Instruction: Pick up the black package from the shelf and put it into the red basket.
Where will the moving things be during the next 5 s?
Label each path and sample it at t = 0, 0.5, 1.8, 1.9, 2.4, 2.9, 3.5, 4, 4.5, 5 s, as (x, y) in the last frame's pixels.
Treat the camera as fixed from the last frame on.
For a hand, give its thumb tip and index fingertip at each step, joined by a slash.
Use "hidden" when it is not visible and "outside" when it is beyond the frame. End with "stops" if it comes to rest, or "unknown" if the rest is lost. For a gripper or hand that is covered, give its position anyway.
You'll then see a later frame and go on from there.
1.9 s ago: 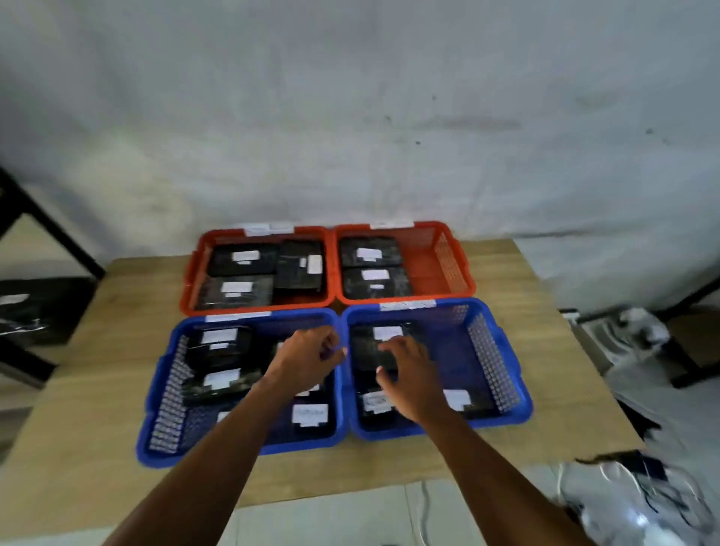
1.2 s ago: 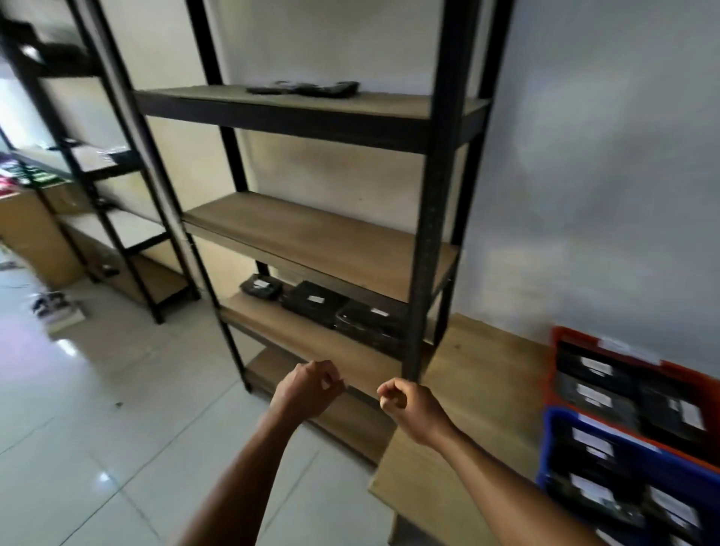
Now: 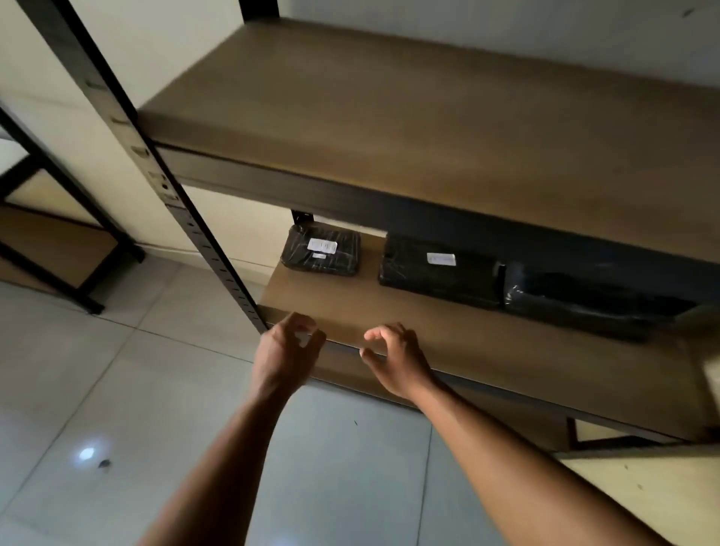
small black wrapped package with white labels: (322, 250) (322, 250) (324, 252) (323, 259) (339, 327) (370, 382) (397, 354) (380, 364) (370, 385) (381, 378)
left hand: (322, 333)/(318, 331) (312, 268)/(287, 255) (304, 245)/(286, 242) (303, 255)/(291, 249) (313, 319)/(304, 305) (324, 374)/(307, 337) (341, 331)/(321, 290) (340, 334)/(323, 315) (324, 358)/(327, 357) (328, 361)/(308, 340)
right hand: (362, 348)/(368, 340) (352, 320)/(361, 302) (352, 320)/(360, 301) (352, 320)/(359, 302) (414, 311)/(378, 315) (414, 387)/(439, 339) (457, 350)/(477, 315) (439, 364)/(440, 358) (435, 399)/(410, 399) (442, 389)/(441, 362)

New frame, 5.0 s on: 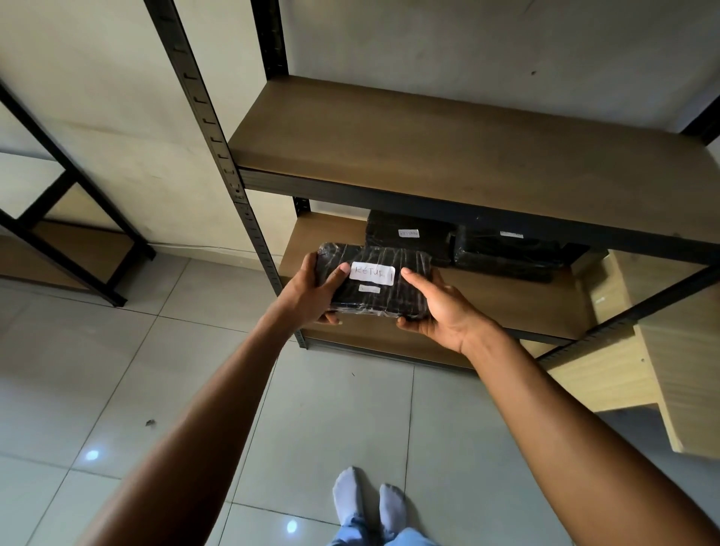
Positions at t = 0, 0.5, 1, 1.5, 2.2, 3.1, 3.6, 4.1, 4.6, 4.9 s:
small black wrapped package with white labels: (372, 280) (373, 288) (437, 277) (694, 358) outside outside outside outside outside outside
left hand: (348, 265)/(335, 263) (343, 283)/(317, 252) (366, 249)/(376, 246) (585, 317)/(586, 320) outside outside outside outside outside outside
right hand: (399, 271)/(400, 268) (400, 279)/(414, 253) (463, 270)/(482, 249) outside outside outside outside outside outside outside

